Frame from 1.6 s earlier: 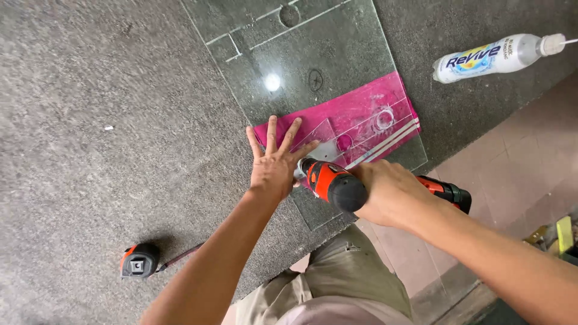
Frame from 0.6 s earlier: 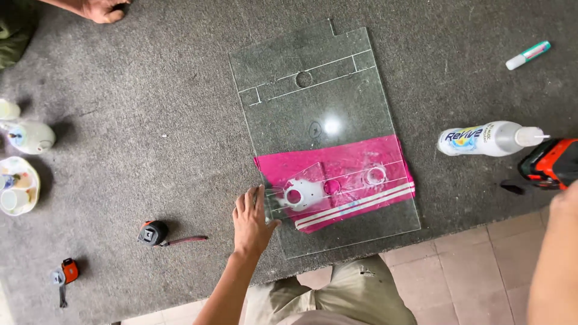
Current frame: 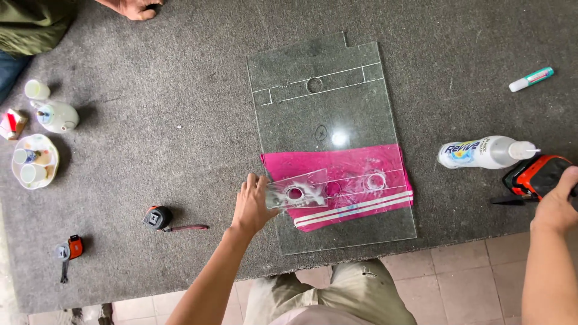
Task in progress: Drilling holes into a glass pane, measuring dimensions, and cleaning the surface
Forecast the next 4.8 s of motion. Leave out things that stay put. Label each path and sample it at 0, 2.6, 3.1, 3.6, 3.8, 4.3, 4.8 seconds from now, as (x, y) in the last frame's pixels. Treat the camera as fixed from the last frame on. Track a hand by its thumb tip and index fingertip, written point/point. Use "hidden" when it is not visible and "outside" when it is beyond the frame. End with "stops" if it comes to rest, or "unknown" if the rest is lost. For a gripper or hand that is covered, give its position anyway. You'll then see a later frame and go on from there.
large marked glass pane: (330, 143) (330, 143) (330, 143) (330, 143) (319, 146) stops
small glass template with one hole: (296, 190) (117, 268) stops
left hand: (280, 211)/(266, 181) (152, 317)/(168, 295) unknown

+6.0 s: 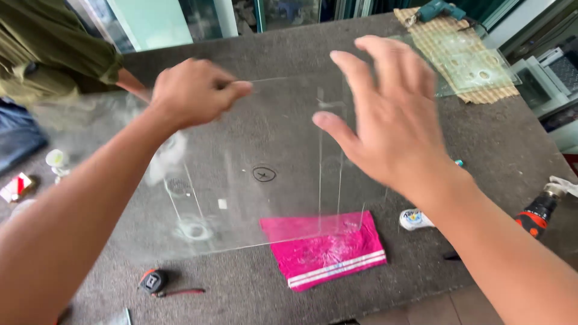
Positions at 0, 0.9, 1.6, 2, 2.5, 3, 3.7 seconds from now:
large marked glass pane: (253, 172) (309, 203) (313, 211) (322, 203) stops
small glass template with one hole: (117, 319) (117, 319) (117, 319) (117, 319) outside (274, 278) (294, 253)
left hand: (250, 84)/(235, 106) (371, 193)/(351, 187) (346, 180)/(345, 175) outside outside (259, 312)/(260, 270) (279, 287)/(280, 250)
right hand: (319, 122)/(339, 69) (373, 204)/(365, 224) (374, 206)/(361, 221) (392, 221)/(384, 218) (345, 273)/(337, 273) (308, 264)/(308, 256) (321, 254)/(320, 246)

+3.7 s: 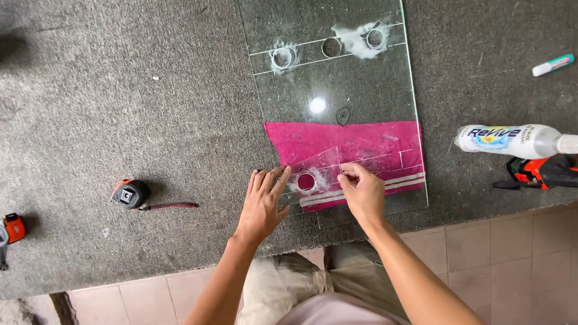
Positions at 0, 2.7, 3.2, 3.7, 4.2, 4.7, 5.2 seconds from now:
small glass template with one hole: (309, 179) outside outside (145, 324) outside outside outside
white cleaning rag: hidden (84, 268) (84, 268) (91, 269) (99, 307) (105, 313) outside
left hand: (285, 209)/(289, 169) outside outside/(179, 324) outside/(172, 313) outside/(145, 314) outside/(144, 322) outside
right hand: (342, 177)/(341, 167) (177, 322)/(176, 323) (147, 293)/(135, 281) (122, 262)/(100, 266) (119, 316)/(122, 309) (127, 318)/(117, 311) outside

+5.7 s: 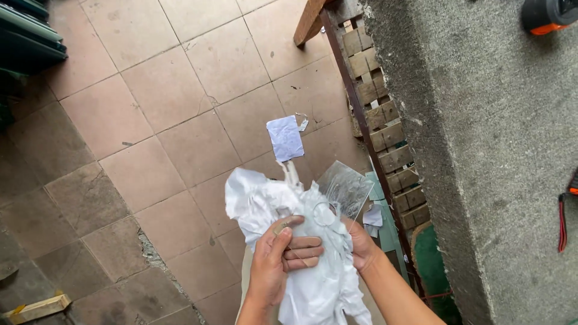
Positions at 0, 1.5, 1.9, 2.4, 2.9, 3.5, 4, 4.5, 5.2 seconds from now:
small glass template with one hole: (332, 203) (339, 214) (253, 197) (362, 216) outside outside outside stops
white cleaning rag: (303, 244) (314, 246) (345, 257) (574, 20) (527, 38) stops
left hand: (290, 228)/(302, 221) (277, 259)/(296, 252) (219, 239)/(232, 223) (306, 263)/(321, 239) outside outside outside outside (550, 324)/outside
right hand: (329, 218)/(317, 213) (343, 237)/(319, 231) (405, 282)/(389, 267) outside outside outside outside outside outside

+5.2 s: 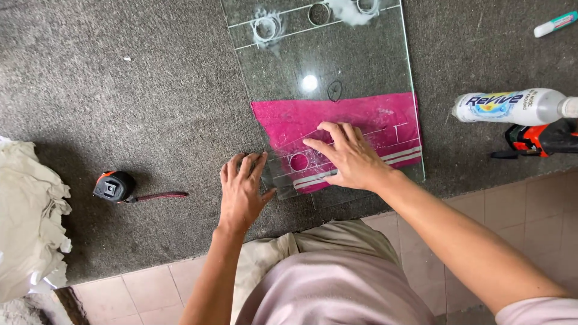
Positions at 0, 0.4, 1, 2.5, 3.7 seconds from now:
Revive plastic squirt bottle: (513, 107) (513, 107) (513, 107) (513, 107) (380, 194)
left hand: (272, 192)/(264, 155) (271, 191)/(264, 155) (270, 192)/(264, 153) (269, 191)/(264, 154) (294, 185)/(280, 156)
right hand: (329, 179)/(308, 142) (329, 177)/(306, 139) (329, 177)/(306, 139) (328, 179)/(307, 140) (370, 204)/(379, 206)

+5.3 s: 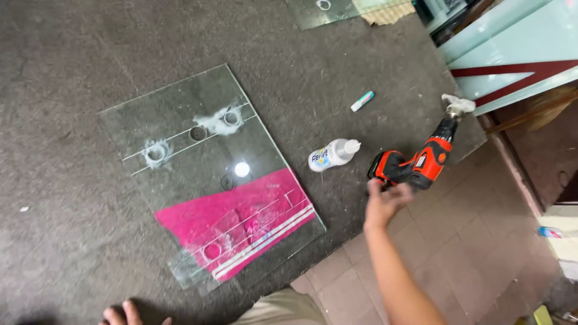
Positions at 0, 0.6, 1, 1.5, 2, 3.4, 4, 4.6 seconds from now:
orange and black cordless drill: (420, 167) (413, 229) (354, 301) (317, 311) (311, 307) (276, 262) (270, 261) (269, 262)
small glass template with one hole: (211, 251) (211, 251) (211, 251) (213, 246) (215, 245) (216, 235) (216, 231) (216, 229)
right hand: (373, 181)/(398, 183) (391, 238)/(396, 237) outside/(311, 323) outside (268, 322)/outside (230, 288)/(248, 288) (214, 284)/(239, 282) (209, 283)/(239, 280)

